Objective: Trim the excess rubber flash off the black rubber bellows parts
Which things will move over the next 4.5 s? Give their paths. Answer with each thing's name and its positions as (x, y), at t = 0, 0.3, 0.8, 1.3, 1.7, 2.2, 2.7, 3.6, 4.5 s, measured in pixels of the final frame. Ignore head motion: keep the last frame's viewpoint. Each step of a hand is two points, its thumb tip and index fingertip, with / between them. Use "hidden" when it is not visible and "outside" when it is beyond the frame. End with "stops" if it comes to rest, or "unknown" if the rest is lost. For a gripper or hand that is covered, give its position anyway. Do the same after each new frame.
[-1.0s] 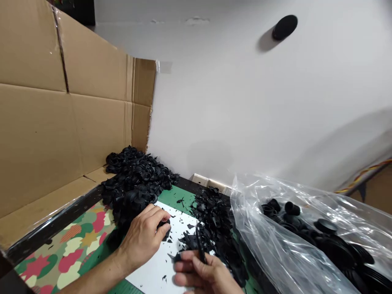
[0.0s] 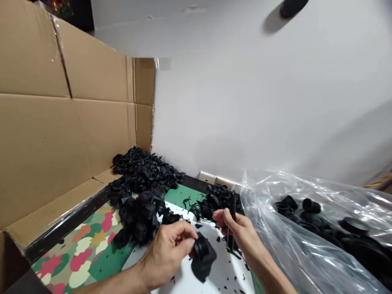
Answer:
black-handled trimming tool: (232, 220) (255, 234) (261, 269) (246, 272) (234, 274) (250, 242) (205, 247) (209, 234) (205, 242)
black rubber bellows: (201, 252) (198, 246) (192, 254) (193, 254) (193, 256) (189, 247) (190, 244) (192, 245) (185, 242)
left hand: (194, 239)/(198, 242) (198, 249)/(192, 248) (196, 254)/(187, 246) (194, 253)/(185, 246) (193, 258)/(185, 246) (191, 247)/(180, 236) (193, 250)/(185, 240) (193, 251)/(196, 254) (197, 260)/(196, 241)
right hand: (218, 208)/(214, 218) (238, 224)/(233, 242) (230, 247)/(227, 248) unknown

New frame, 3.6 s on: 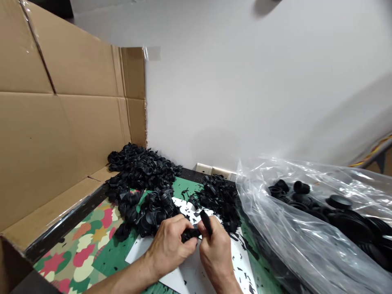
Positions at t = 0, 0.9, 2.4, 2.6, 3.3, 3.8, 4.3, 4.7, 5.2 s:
black-handled trimming tool: (206, 222) (202, 230) (213, 231) (211, 229) (214, 226) (229, 218) (207, 232) (211, 226) (209, 228)
black rubber bellows: (190, 234) (184, 232) (189, 238) (189, 238) (189, 237) (182, 218) (176, 216) (180, 224) (181, 224)
left hand: (191, 239)/(195, 241) (195, 246)/(194, 229) (190, 246)/(198, 233) (191, 245)/(194, 231) (190, 248)/(196, 245) (191, 221)/(185, 207) (179, 201)/(170, 219) (189, 207)/(188, 227) (186, 206)/(185, 225)
right hand: (203, 226)/(203, 234) (192, 231)/(190, 233) (200, 231)/(199, 232) (195, 228)/(197, 237) (200, 218)/(202, 235) (217, 214)/(215, 214) (190, 227)/(190, 217) (186, 226)/(191, 221) (188, 225)/(188, 219)

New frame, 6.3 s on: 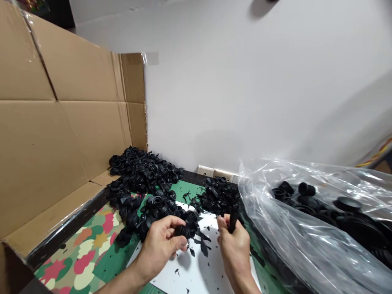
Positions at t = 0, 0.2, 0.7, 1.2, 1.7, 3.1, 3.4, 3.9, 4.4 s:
black-handled trimming tool: (232, 223) (228, 228) (194, 238) (189, 245) (185, 261) (212, 240) (199, 251) (218, 243) (235, 236)
black rubber bellows: (182, 231) (182, 233) (175, 234) (145, 254) (146, 250) (161, 241) (168, 244) (151, 211) (162, 234)
left hand: (191, 241)/(188, 231) (190, 242)/(185, 227) (182, 236)/(179, 236) (145, 254)/(142, 257) (154, 263)/(150, 241) (159, 242)/(164, 239) (172, 251)/(168, 238) (156, 206)/(158, 221) (154, 220)/(167, 230)
right hand: (219, 213)/(217, 219) (207, 220)/(203, 214) (190, 230)/(187, 240) (194, 235)/(190, 247) (178, 247)/(170, 251) (193, 234)/(195, 249) (179, 247)/(177, 251) (177, 267)/(168, 280) (224, 223)/(223, 235)

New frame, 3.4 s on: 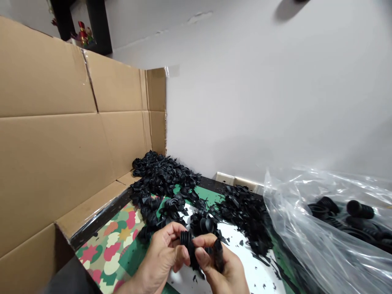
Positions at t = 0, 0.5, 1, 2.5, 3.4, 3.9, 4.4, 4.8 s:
black-handled trimming tool: (218, 255) (239, 251) (258, 248) (223, 255) (266, 244) (243, 255) (237, 290) (275, 251)
black rubber bellows: (187, 242) (171, 208) (181, 231) (195, 251) (198, 254) (194, 255) (197, 260) (198, 259)
left hand: (191, 247)/(186, 237) (176, 204)/(177, 219) (174, 217)/(186, 229) (201, 261)/(202, 246) (200, 254)/(201, 251) (201, 256)/(202, 255) (201, 262)/(203, 263) (201, 262)/(203, 257)
right hand: (198, 246)/(195, 250) (194, 266)/(185, 277) (246, 231)/(244, 244) (199, 254)/(208, 272) (253, 240)/(235, 235) (222, 251)/(222, 249) (215, 259)/(215, 260) (247, 240)/(244, 240)

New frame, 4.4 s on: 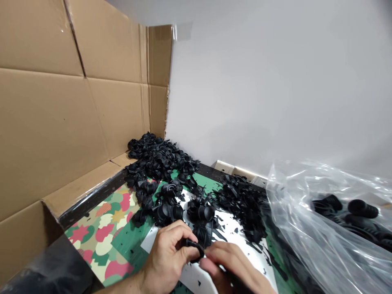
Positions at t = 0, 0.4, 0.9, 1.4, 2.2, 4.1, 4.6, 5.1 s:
black-handled trimming tool: (236, 281) (276, 242) (248, 252) (248, 276) (245, 257) (248, 246) (221, 241) (219, 242)
black rubber bellows: (193, 247) (194, 247) (194, 247) (197, 258) (192, 251) (191, 243) (192, 241) (194, 237)
left hand: (197, 249)/(199, 250) (198, 250)/(200, 245) (198, 253)/(203, 247) (201, 258)/(204, 259) (199, 254)/(202, 252) (193, 248)/(197, 242) (192, 249)/(194, 240) (201, 252)/(197, 231)
right hand: (214, 249)/(213, 250) (247, 230)/(241, 228) (222, 247)/(219, 246) (223, 245)/(217, 247) (222, 252)/(217, 251) (230, 241)/(221, 248) (207, 243)/(205, 249) (198, 254)/(198, 251)

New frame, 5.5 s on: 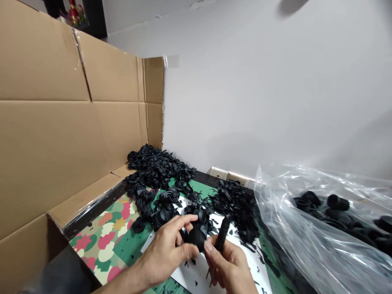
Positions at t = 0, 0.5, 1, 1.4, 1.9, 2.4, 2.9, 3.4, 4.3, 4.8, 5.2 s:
black-handled trimming tool: (220, 240) (216, 241) (215, 242) (216, 240) (243, 241) (237, 243) (236, 244) (234, 254) (217, 240) (217, 243) (216, 244)
black rubber bellows: (195, 238) (193, 240) (191, 240) (191, 241) (191, 239) (190, 241) (189, 241) (189, 242) (190, 244) stops
left hand: (202, 249)/(198, 219) (198, 257)/(204, 234) (195, 252)/(194, 234) (195, 249)/(196, 236) (194, 245)/(195, 235) (196, 248)/(196, 236) (195, 248)/(195, 241) (193, 248)/(195, 242) (194, 252)/(197, 244) (195, 256)/(195, 238) (196, 263)/(195, 240)
right hand: (204, 237)/(208, 256) (199, 245)/(203, 259) (198, 245)/(201, 256) (197, 243)/(200, 254) (229, 234)/(220, 229) (217, 237)/(216, 238) (220, 240)/(215, 239) (211, 250)/(206, 250) (201, 242)/(200, 249) (202, 246)/(204, 255) (199, 246)/(204, 257)

